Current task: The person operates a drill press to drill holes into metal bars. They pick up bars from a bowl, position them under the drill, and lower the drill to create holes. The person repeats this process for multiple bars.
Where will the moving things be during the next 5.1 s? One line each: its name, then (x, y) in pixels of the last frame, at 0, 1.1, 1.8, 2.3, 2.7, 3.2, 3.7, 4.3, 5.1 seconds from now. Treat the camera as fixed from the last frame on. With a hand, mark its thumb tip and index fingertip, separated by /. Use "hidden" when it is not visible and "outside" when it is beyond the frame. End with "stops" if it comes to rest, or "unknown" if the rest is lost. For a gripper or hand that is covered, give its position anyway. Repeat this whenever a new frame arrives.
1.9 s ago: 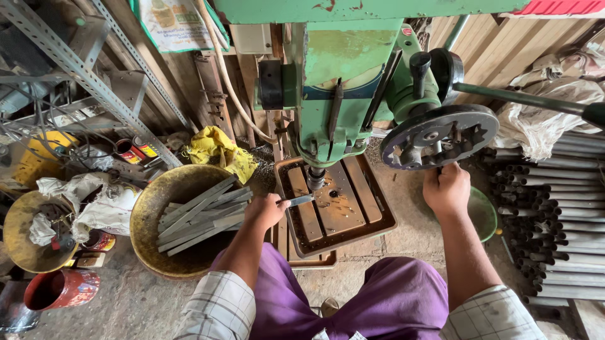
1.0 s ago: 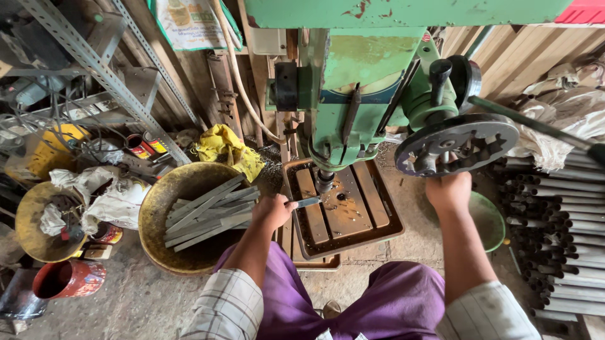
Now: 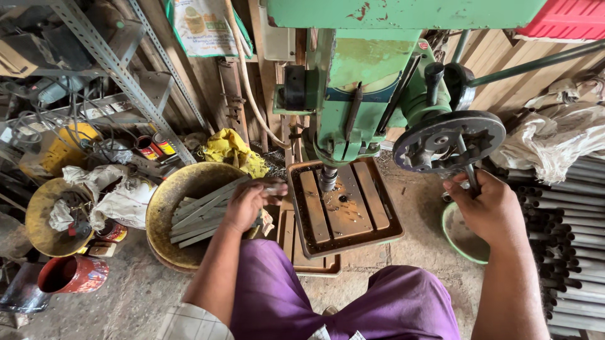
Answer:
flat metal bar: (265, 189) (292, 203) (294, 205) stops
left hand: (261, 182)/(276, 183) (282, 207)/(269, 212) (283, 204)/(268, 207) (284, 204)/(267, 204) (284, 205)/(268, 204) (284, 204)/(268, 205) (283, 205)/(270, 206) (288, 204)/(287, 205) (289, 204)/(288, 205)
right hand: (447, 184)/(456, 182) (439, 186)/(450, 186) (438, 186)/(447, 185) (435, 186)/(446, 186) (436, 186)/(445, 186) (435, 185)/(445, 186) (441, 175)/(445, 184) stops

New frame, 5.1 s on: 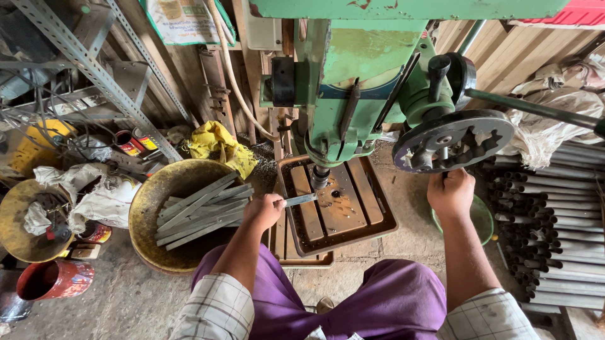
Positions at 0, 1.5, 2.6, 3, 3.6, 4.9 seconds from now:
left hand: (284, 201)/(283, 202) (188, 270)/(188, 264) (276, 197)/(275, 200) (289, 200)/(281, 202) stops
right hand: (437, 165)/(440, 176) (463, 177)/(462, 177) (442, 184)/(454, 180) (441, 184)/(452, 176) (435, 183)/(447, 176) (439, 171)/(443, 170)

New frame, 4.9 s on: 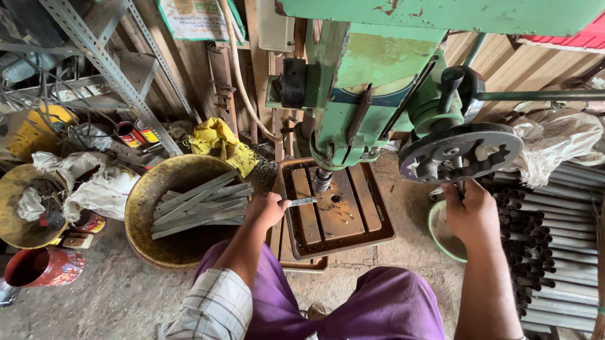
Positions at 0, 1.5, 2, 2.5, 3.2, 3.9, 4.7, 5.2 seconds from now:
flat metal bar: (296, 202) (296, 203) (296, 203) (296, 202) (296, 203) (255, 181) (272, 161) (280, 207)
left hand: (290, 201)/(283, 207) (290, 202)/(282, 207) (290, 203)/(282, 205) (290, 202)/(282, 204) (290, 204)/(284, 206) (254, 183)/(254, 181) (271, 177)/(260, 187) (276, 202)/(266, 209)
right hand: (446, 184)/(449, 183) (443, 179)/(447, 185) (442, 178)/(445, 185) (440, 179)/(442, 191) (443, 182)/(448, 194) (450, 197)/(463, 193) (449, 193)/(460, 190) (446, 192)/(457, 191)

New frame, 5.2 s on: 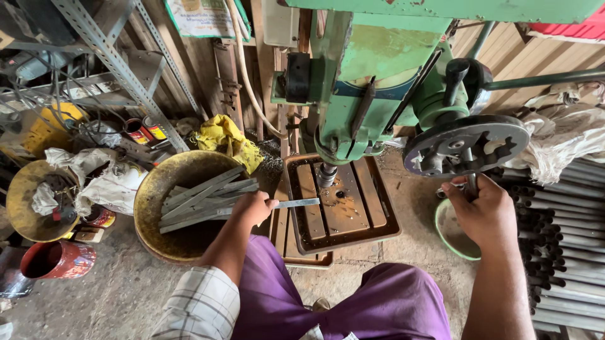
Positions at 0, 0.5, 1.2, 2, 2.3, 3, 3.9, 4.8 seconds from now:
flat metal bar: (282, 204) (295, 197) stops
left hand: (278, 200)/(268, 206) (288, 198)/(275, 197) (289, 200)/(274, 199) (290, 201)/(277, 200) (288, 201)/(278, 198) (284, 200)/(285, 200) stops
right hand: (446, 187)/(457, 186) (442, 187)/(454, 187) (441, 186)/(454, 190) (438, 176)/(448, 187) (444, 174)/(449, 183) (442, 171)/(444, 178) (442, 172)/(442, 176) (431, 172)/(431, 160)

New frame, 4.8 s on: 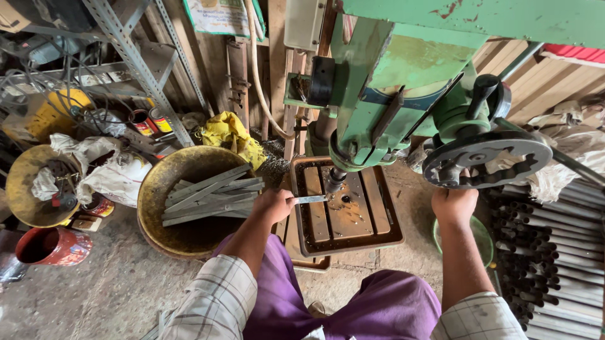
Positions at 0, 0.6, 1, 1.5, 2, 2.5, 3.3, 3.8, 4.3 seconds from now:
flat metal bar: (302, 200) (274, 199) hidden hidden hidden hidden hidden hidden hidden
flat metal bar: hidden hidden hidden hidden (219, 207) (249, 195) (309, 200) stops
three-spoke drill press feed lever: (499, 106) (495, 100) (488, 114) (504, 207) (498, 107) stops
left hand: (295, 199)/(293, 199) (273, 200)/(271, 200) (189, 253)/(186, 255) (210, 217)/(211, 217) (211, 209)/(214, 207) (246, 195)/(248, 193) (302, 200)/(294, 202) stops
right hand: (445, 180)/(446, 168) (484, 200)/(484, 202) (470, 199)/(472, 206) (470, 208)/(477, 217) (462, 206)/(472, 207) (460, 204)/(470, 203) (456, 199)/(469, 197) (457, 198)/(467, 197) (447, 189)/(461, 199)

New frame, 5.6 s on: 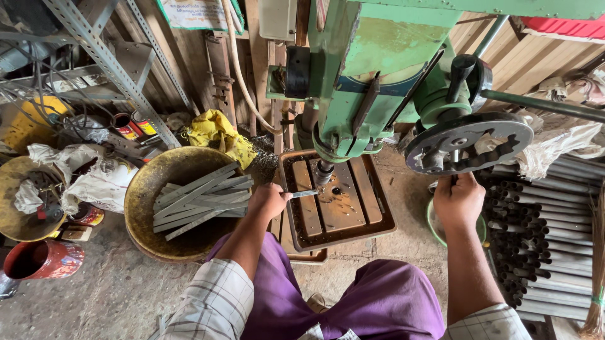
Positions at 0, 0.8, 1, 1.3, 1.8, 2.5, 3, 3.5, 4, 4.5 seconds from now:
flat metal bar: (299, 195) (298, 194) (298, 194) (298, 194) (298, 194) (293, 191) (290, 196) (287, 196) (288, 186) (273, 183)
three-spoke drill press feed lever: (480, 87) (481, 87) (480, 87) (480, 89) (479, 91) (451, 88) (463, 82) (477, 77) stops
left hand: (291, 195)/(285, 198) (291, 195)/(285, 198) (290, 195)/(284, 198) (290, 194)/(284, 197) (290, 194)/(283, 198) (286, 192)/(276, 195) (283, 197)/(275, 196) (279, 203)/(278, 202) (269, 186)/(283, 205) (262, 203)/(264, 193)
right hand: (445, 167)/(448, 173) (444, 167)/(445, 173) (443, 167)/(444, 176) (442, 166)/(442, 176) (441, 170)/(442, 180) (429, 167)/(436, 167) (453, 182)/(457, 180) (460, 182)/(465, 181) (455, 182)/(461, 181) (453, 183)/(462, 179)

